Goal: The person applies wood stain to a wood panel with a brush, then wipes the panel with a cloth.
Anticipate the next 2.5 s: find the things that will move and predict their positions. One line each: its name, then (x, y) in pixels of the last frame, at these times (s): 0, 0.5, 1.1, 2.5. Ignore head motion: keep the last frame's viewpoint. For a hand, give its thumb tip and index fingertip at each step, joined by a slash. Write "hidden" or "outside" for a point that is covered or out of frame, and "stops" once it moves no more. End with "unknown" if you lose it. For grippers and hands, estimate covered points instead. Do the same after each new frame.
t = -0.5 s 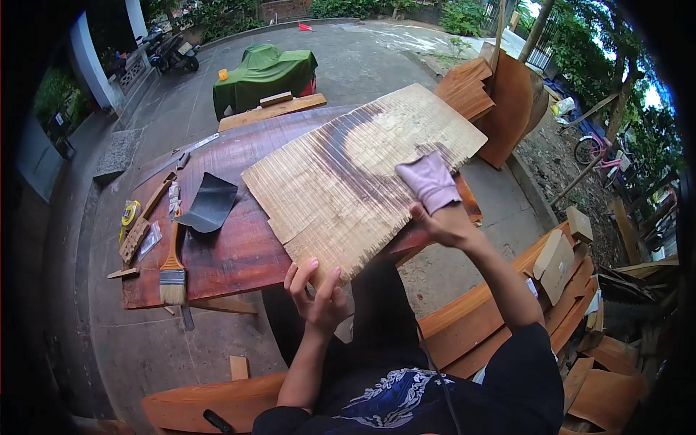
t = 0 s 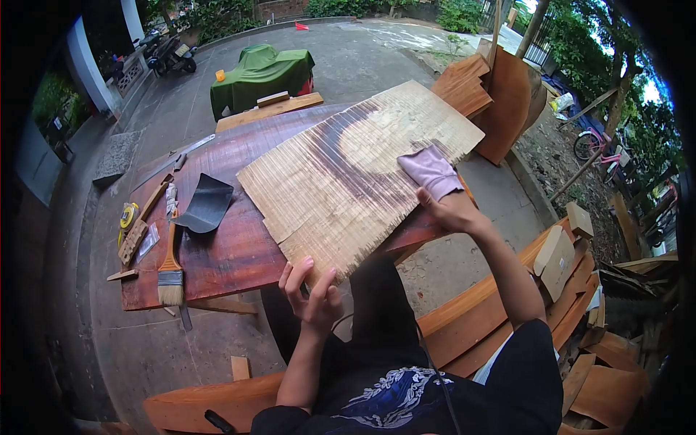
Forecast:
light wood panel with dark ring pattern: (358, 177) (359, 175) (364, 178) (328, 151)
light purple cloth: (431, 173) (474, 151) (501, 154) hidden
left hand: (329, 284)/(328, 270) (335, 284)/(329, 270) (332, 292)/(311, 278) (106, 209)/(129, 169)
right hand: (414, 193)/(411, 160) (484, 133)/(467, 141) (484, 139)/(478, 140) (505, 94)/(493, 96)

